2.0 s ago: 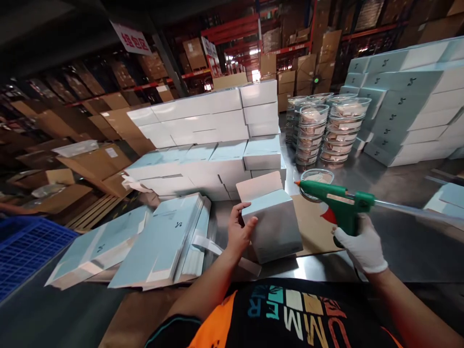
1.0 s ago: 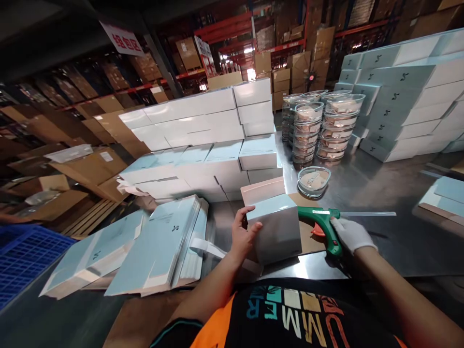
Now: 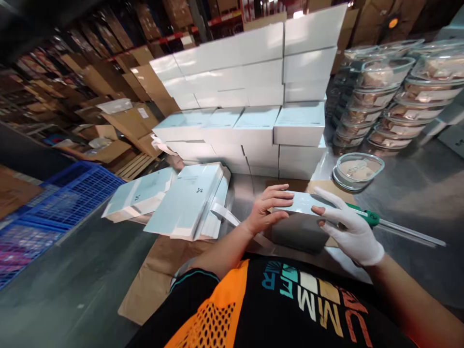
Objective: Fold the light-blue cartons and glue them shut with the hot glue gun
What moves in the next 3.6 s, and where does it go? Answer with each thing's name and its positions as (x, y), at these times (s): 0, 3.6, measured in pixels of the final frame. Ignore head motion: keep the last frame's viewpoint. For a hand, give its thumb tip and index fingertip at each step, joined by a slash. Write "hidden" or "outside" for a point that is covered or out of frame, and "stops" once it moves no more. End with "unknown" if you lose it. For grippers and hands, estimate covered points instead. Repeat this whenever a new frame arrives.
light-blue carton: (299, 213) (178, 108)
left hand: (290, 218)/(292, 201) (291, 216)/(280, 191)
right hand: (317, 221)/(311, 208) (341, 193)/(316, 185)

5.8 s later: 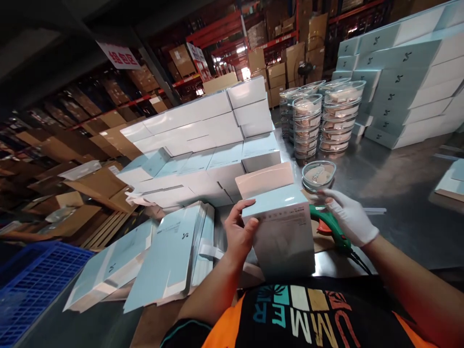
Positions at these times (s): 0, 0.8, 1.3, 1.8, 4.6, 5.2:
light-blue carton: (279, 227) (272, 230) (268, 193) (293, 237) (282, 225) (273, 228)
round glass lidded container: (318, 176) (318, 176) (322, 173) (291, 217) hidden hidden
left hand: (256, 219)/(253, 204) (266, 240)/(267, 210) (250, 227)/(232, 202) (281, 258)/(268, 230) (267, 222)/(264, 211) (269, 234)/(269, 224)
right hand: (319, 193)/(307, 188) (281, 224)/(268, 190) (333, 171)/(329, 174) (309, 206)/(303, 191) unknown

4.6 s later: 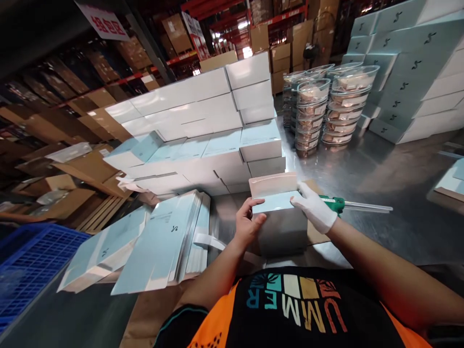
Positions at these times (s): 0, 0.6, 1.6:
light-blue carton: (279, 218) (270, 221) (283, 234)
left hand: (263, 215)/(261, 203) (265, 227)/(266, 217) (276, 254)/(282, 225)

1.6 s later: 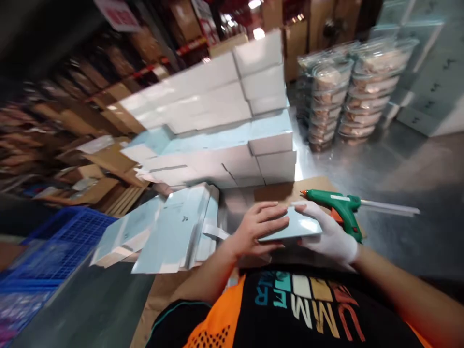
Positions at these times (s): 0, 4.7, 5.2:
light-blue carton: (291, 230) (164, 140) (164, 140)
round glass lidded container: hidden (425, 168) (425, 186)
right hand: (296, 240)/(294, 210) (436, 191)/(427, 189) (338, 202)/(317, 168)

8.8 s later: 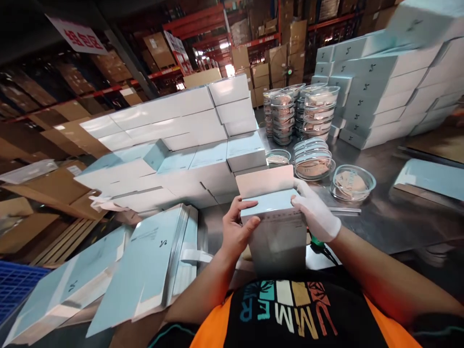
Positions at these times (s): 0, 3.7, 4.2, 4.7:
green hot glue gun: (318, 242) (294, 220) (306, 216) (316, 213)
left hand: (260, 218)/(256, 205) (273, 227)/(264, 213) (269, 226)/(259, 213) (261, 225)/(254, 212)
right hand: (286, 194)/(277, 179) (293, 226)/(296, 232) unknown

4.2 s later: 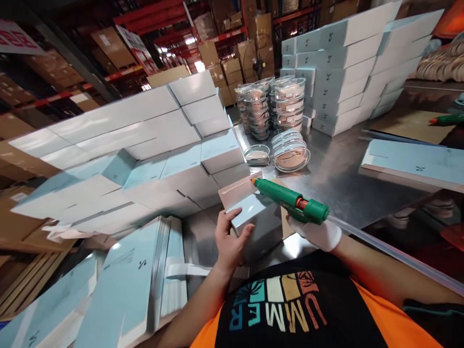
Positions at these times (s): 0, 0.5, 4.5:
green hot glue gun: (288, 206) (297, 201) (313, 202)
light-blue carton: (252, 217) (254, 222) (107, 160)
left hand: (251, 223)/(241, 211) (242, 224)/(236, 211) (246, 250)/(205, 213)

